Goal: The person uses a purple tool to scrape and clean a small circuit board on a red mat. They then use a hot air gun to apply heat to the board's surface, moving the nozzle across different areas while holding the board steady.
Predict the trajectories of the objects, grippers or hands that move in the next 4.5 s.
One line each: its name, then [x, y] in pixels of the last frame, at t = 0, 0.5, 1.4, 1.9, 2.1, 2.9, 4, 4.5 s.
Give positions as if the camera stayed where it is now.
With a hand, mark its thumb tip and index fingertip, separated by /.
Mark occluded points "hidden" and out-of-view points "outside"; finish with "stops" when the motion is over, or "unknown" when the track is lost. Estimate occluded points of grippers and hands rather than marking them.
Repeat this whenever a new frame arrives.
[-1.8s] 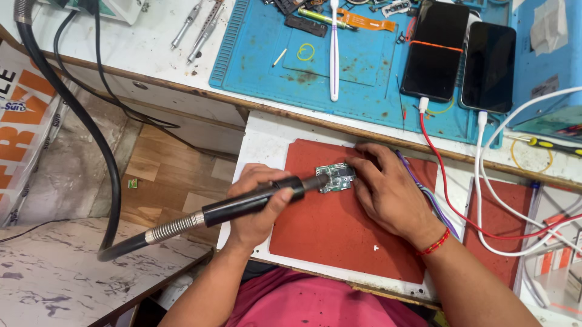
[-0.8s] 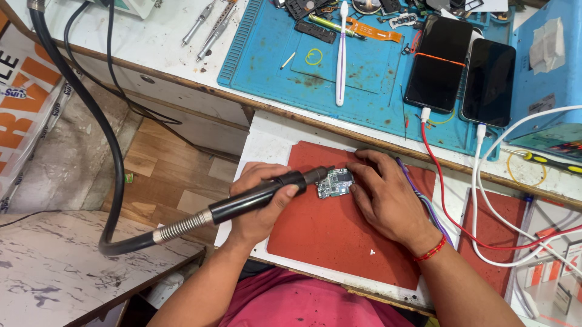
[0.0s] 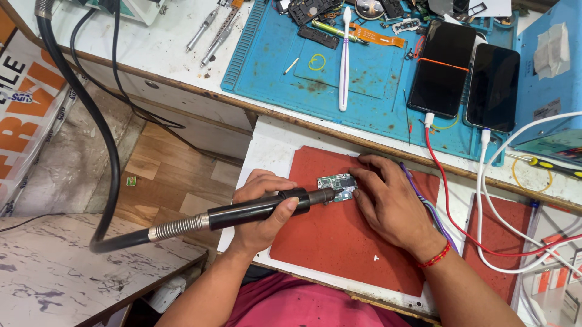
black hot air gun: [257, 210] [253, 213] [246, 207] [248, 209] [245, 208] [246, 206] [251, 209] [249, 204]
left hand: [297, 200]/[291, 187] [290, 207]/[288, 194] [285, 200]/[278, 183] [288, 207]/[280, 189] [285, 207]/[280, 189] [288, 201]/[280, 182] stops
right hand: [356, 193]/[353, 168] [357, 191]/[354, 166] [354, 199]/[347, 169] [360, 198]/[350, 167] [357, 196]/[354, 162] [356, 193]/[351, 167] [346, 200]/[347, 175] [348, 199]/[348, 176]

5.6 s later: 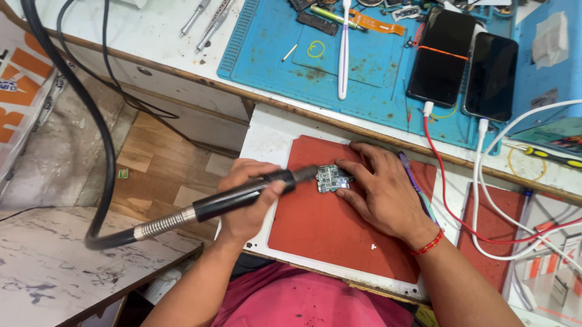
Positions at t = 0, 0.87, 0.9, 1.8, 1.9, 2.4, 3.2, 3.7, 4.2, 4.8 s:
right hand: [340, 192]/[340, 159] [356, 181]/[346, 155] [355, 180]/[346, 155] [351, 175]/[347, 152] [350, 176]/[348, 153] [350, 178]/[346, 153] [351, 177]/[347, 153] [348, 183]/[346, 158] stops

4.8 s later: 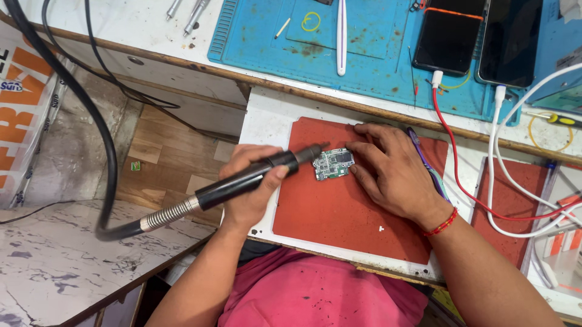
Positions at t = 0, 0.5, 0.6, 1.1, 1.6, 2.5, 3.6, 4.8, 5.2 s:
black hot air gun: [246, 180] [247, 181] [257, 195] [257, 186] [256, 187] [259, 188] [253, 182] [247, 184] [245, 181]
left hand: [290, 175]/[279, 156] [293, 179]/[285, 164] [299, 189]/[291, 169] [298, 179]/[287, 160] [298, 184]/[289, 165] [301, 188]/[291, 165] [298, 182]/[288, 160] [291, 179]/[282, 160] [287, 174]/[277, 156]

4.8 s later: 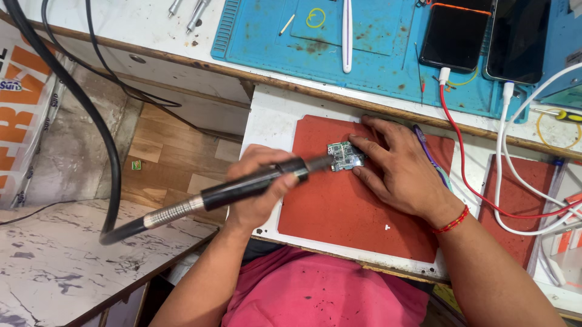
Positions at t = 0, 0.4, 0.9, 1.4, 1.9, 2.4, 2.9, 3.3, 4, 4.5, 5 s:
right hand: [357, 171]/[353, 138] [363, 170]/[351, 137] [364, 171]/[354, 138] [366, 171]/[355, 138] [372, 171]/[355, 140] [375, 163]/[365, 130] [367, 163]/[364, 134] stops

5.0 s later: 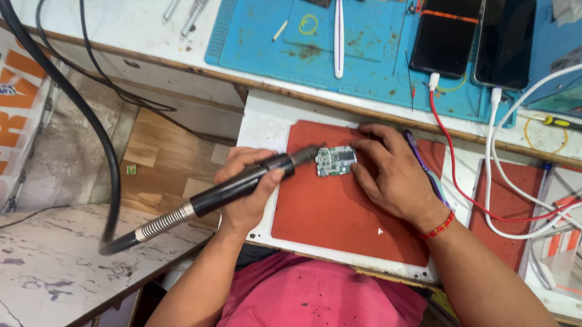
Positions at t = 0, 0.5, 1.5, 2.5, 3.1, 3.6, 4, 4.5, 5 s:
black hot air gun: [242, 185] [246, 184] [248, 194] [246, 183] [251, 192] [252, 184] [255, 194] [253, 185] [250, 188]
left hand: [289, 180]/[278, 164] [290, 180]/[280, 164] [290, 181]/[280, 165] [288, 180]/[278, 162] [293, 183]/[282, 164] [294, 179]/[283, 159] [297, 188]/[288, 167] stops
right hand: [356, 167]/[354, 141] [341, 177]/[343, 142] [359, 166]/[348, 138] [355, 165]/[351, 139] [348, 172]/[346, 148] stops

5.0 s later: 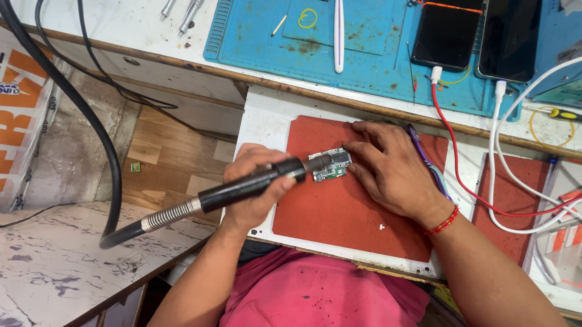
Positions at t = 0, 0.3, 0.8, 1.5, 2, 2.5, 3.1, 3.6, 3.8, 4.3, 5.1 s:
small green circuit board: [331, 163] [331, 159] [333, 162] [342, 156] [342, 158] [341, 158] [347, 157] stops

